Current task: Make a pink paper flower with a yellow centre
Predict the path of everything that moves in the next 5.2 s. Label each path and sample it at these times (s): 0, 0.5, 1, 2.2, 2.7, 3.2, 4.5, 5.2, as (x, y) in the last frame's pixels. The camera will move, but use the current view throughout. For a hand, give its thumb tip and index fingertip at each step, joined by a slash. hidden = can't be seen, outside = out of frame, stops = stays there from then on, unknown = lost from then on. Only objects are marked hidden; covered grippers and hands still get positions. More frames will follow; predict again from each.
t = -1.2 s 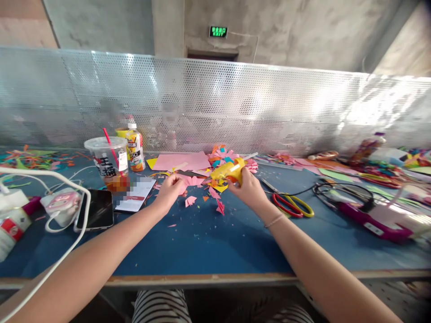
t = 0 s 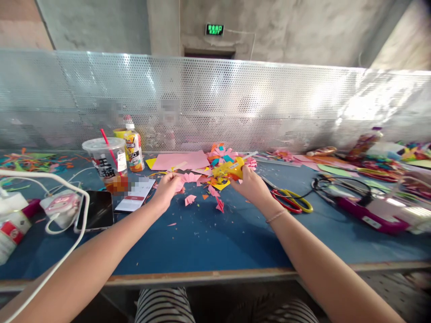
yellow hot glue gun: (229, 170) (242, 183) (256, 189) stops
pink paper flower piece: (184, 178) (183, 178) (184, 178) (189, 182) (178, 176) (188, 178) (189, 182) (193, 184)
folded pink paper petal: (220, 205) (220, 205) (218, 200) (202, 185) (201, 182) (200, 179) (202, 184) (203, 188)
left hand: (182, 177)/(181, 179) (182, 179)/(180, 179) (184, 179)/(182, 179) (189, 182)/(187, 183) (179, 172)/(177, 174) (185, 175)/(183, 177) (189, 179)/(188, 181) (193, 182)/(190, 183)
right hand: (232, 178)/(238, 171) (241, 183)/(245, 182) (220, 201)/(227, 207) (211, 188)/(209, 196) (228, 182)/(221, 183) (212, 186)/(205, 183) (209, 190)/(210, 194) (205, 191)/(203, 194)

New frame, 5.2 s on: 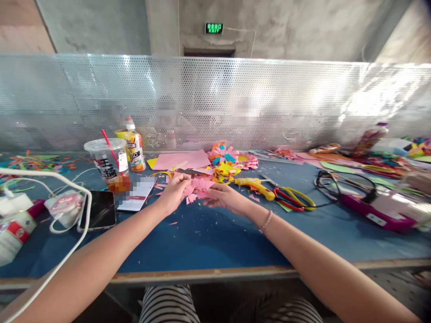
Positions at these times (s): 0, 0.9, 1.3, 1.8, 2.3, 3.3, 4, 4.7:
folded pink paper petal: (204, 187) (209, 191) (216, 188) (210, 187) (209, 187) (208, 188) (210, 186) (208, 184)
left hand: (193, 181)/(190, 182) (184, 177)/(183, 178) (185, 177)/(183, 178) (184, 175)/(182, 177) (193, 178)/(189, 181) (197, 181)/(195, 184) stops
right hand: (206, 190)/(203, 193) (209, 190)/(210, 186) (213, 186)/(215, 180) (208, 188)/(211, 186) stops

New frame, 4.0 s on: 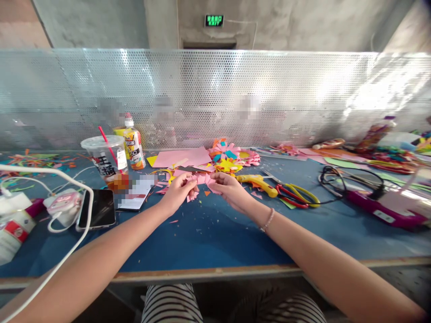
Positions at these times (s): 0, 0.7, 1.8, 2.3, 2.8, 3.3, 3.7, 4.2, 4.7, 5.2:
folded pink paper petal: (211, 184) (209, 181) hidden hidden hidden hidden hidden hidden hidden (182, 197)
right hand: (208, 184)/(210, 179) (209, 183)/(211, 182) (201, 175)/(205, 177) (206, 179)/(208, 178) (206, 178)/(209, 180) (205, 180)/(208, 180) (205, 181)/(207, 182) (206, 180)/(208, 181) (206, 180)/(209, 181) (208, 175)/(210, 174)

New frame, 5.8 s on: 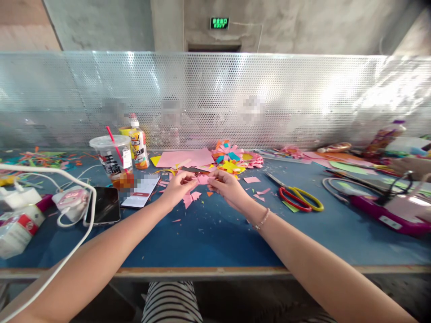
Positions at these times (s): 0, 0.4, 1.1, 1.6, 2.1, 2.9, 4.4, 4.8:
pink paper flower piece: (201, 179) (195, 175) (192, 175) (193, 176) (193, 175) (201, 180) (200, 182) (201, 184)
folded pink paper petal: (196, 196) (196, 196) (196, 199) (197, 200) (206, 186) (208, 182) hidden hidden
left hand: (198, 180)/(197, 179) (190, 176)/(190, 176) (188, 176)/(188, 175) (188, 177)/(189, 177) (189, 178)/(188, 178) (199, 183)/(200, 182) (200, 187)/(196, 191) (199, 185)/(195, 191)
right hand: (208, 180)/(209, 177) (212, 190)/(199, 183) (199, 195)/(191, 195) (198, 197)/(193, 198) (205, 184)/(203, 187) (205, 181)/(209, 180) (204, 186)/(204, 183) (208, 183)/(206, 181)

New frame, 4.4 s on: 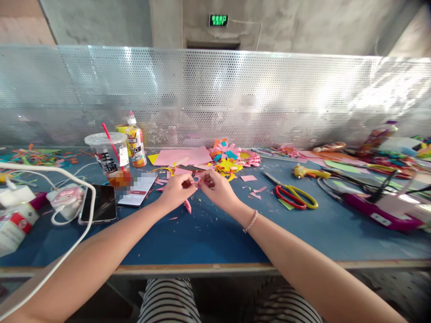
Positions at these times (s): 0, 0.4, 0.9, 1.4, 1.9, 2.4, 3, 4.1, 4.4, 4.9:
pink paper flower piece: (197, 180) (198, 181) (197, 181) (198, 182) (197, 182) (192, 176) (193, 175) (185, 166) (188, 170) (188, 171)
left hand: (197, 185)/(193, 189) (196, 183)/(192, 188) (195, 187)/(196, 190) (195, 188)/(197, 191) (193, 183)/(191, 187) (188, 177)/(187, 178) (189, 177)/(189, 179) (182, 170)/(180, 173) stops
right hand: (201, 184)/(201, 181) (205, 180)/(203, 179) (201, 184)/(200, 185) (201, 185)/(200, 187) (211, 177)/(210, 178) (207, 186)/(206, 179) (200, 189)/(201, 190) unknown

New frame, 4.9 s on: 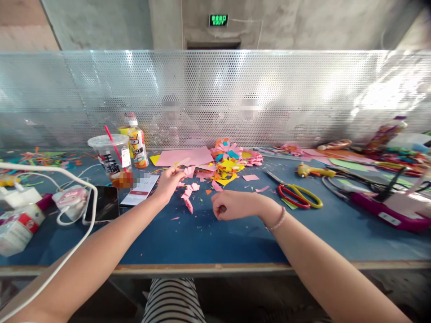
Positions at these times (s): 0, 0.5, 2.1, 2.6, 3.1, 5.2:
right hand: (224, 215)/(221, 222) (224, 215)/(223, 221) (290, 185)/(291, 190) unknown

